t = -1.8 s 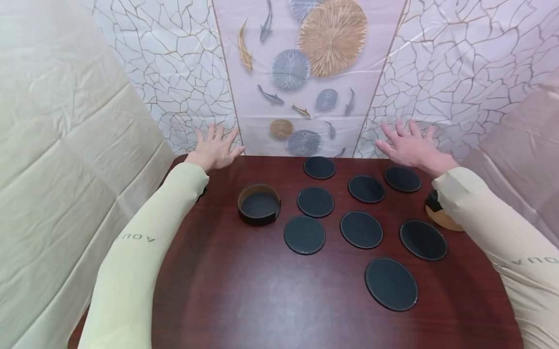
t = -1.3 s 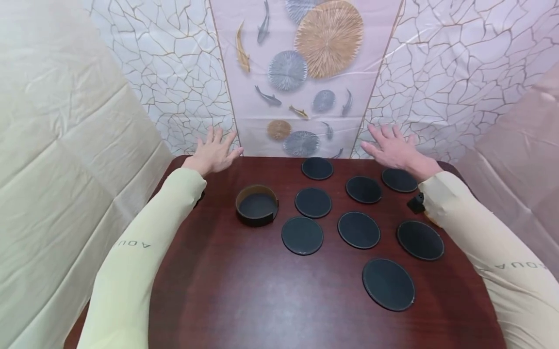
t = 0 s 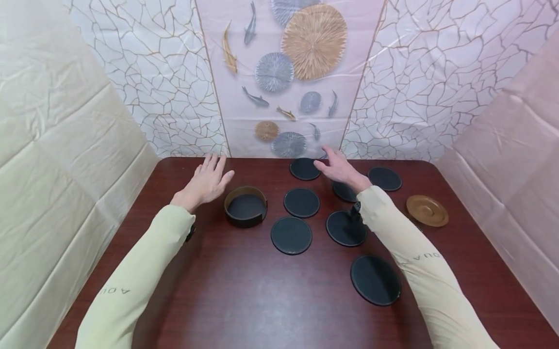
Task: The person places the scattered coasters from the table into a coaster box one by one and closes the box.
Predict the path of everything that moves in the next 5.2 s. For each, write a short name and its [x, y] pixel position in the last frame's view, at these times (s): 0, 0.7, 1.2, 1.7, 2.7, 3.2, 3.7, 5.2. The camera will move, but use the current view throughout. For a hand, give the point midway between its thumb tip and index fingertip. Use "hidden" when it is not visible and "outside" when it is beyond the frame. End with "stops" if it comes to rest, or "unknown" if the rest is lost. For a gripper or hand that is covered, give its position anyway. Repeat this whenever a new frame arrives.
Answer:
left hand: [236, 163] [233, 181] [238, 197] [241, 204] [242, 206] [241, 206] [242, 206] [246, 201]
right hand: [324, 154] [316, 161] [313, 164] [315, 175] [314, 176] [315, 174] [318, 169] [316, 162]

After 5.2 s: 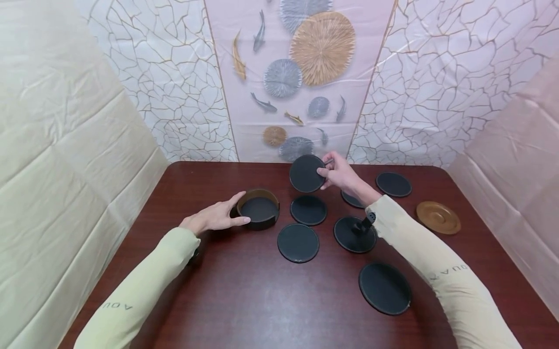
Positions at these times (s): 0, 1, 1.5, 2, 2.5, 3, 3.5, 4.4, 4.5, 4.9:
round black coaster: [307, 174] [283, 187] [274, 191] [271, 196] [268, 198] [263, 201] [260, 204] stops
right hand: [324, 166] [301, 178] [292, 184] [289, 192] [286, 194] [284, 200] [284, 205] [302, 198] [303, 198] [313, 200]

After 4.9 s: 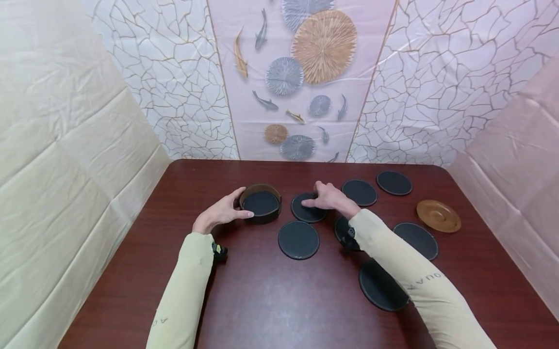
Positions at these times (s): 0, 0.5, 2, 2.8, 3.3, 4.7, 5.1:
round black coaster: [308, 207] [306, 206] [302, 198] [291, 181] [273, 187] [259, 201] [260, 203]
right hand: [314, 198] [316, 201] [319, 188] [312, 178] [294, 183] [281, 203] [283, 200]

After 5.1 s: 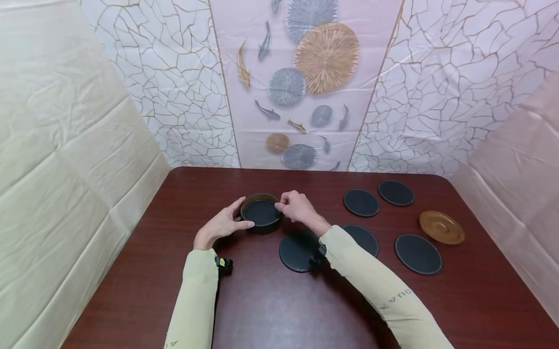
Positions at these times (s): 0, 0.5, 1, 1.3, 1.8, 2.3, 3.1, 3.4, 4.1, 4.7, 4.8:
round black coaster: [300, 251] [300, 251] [300, 251] [300, 251] [299, 251] [298, 249] [293, 245] [293, 240] [285, 203] [272, 199] [269, 200]
right hand: [284, 209] [292, 210] [298, 222] [300, 231] [308, 240] [309, 240] [305, 229] [304, 224] [302, 194] [291, 192] [289, 192]

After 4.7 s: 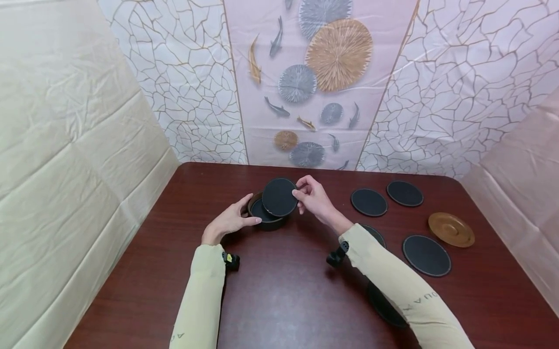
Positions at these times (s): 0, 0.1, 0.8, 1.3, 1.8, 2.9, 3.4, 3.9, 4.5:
round black coaster: [280, 197] [277, 197] [267, 205] [267, 209] stops
right hand: [299, 190] [297, 190] [287, 199] [294, 200] [314, 197] [365, 196] [377, 197] [380, 205] [384, 201]

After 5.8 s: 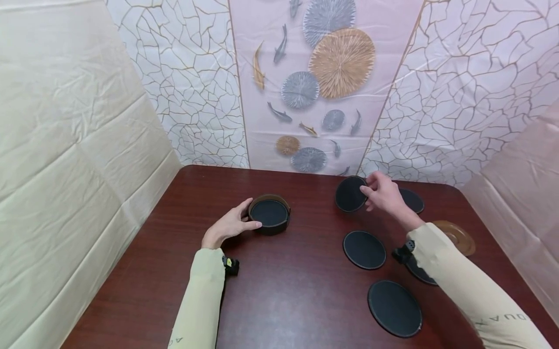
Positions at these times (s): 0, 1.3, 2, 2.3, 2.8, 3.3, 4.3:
round black coaster: [352, 194] [301, 195] [278, 202] [275, 205] [269, 208] stops
right hand: [368, 185] [318, 187] [295, 193] [291, 195] [286, 201] [293, 200] [347, 189]

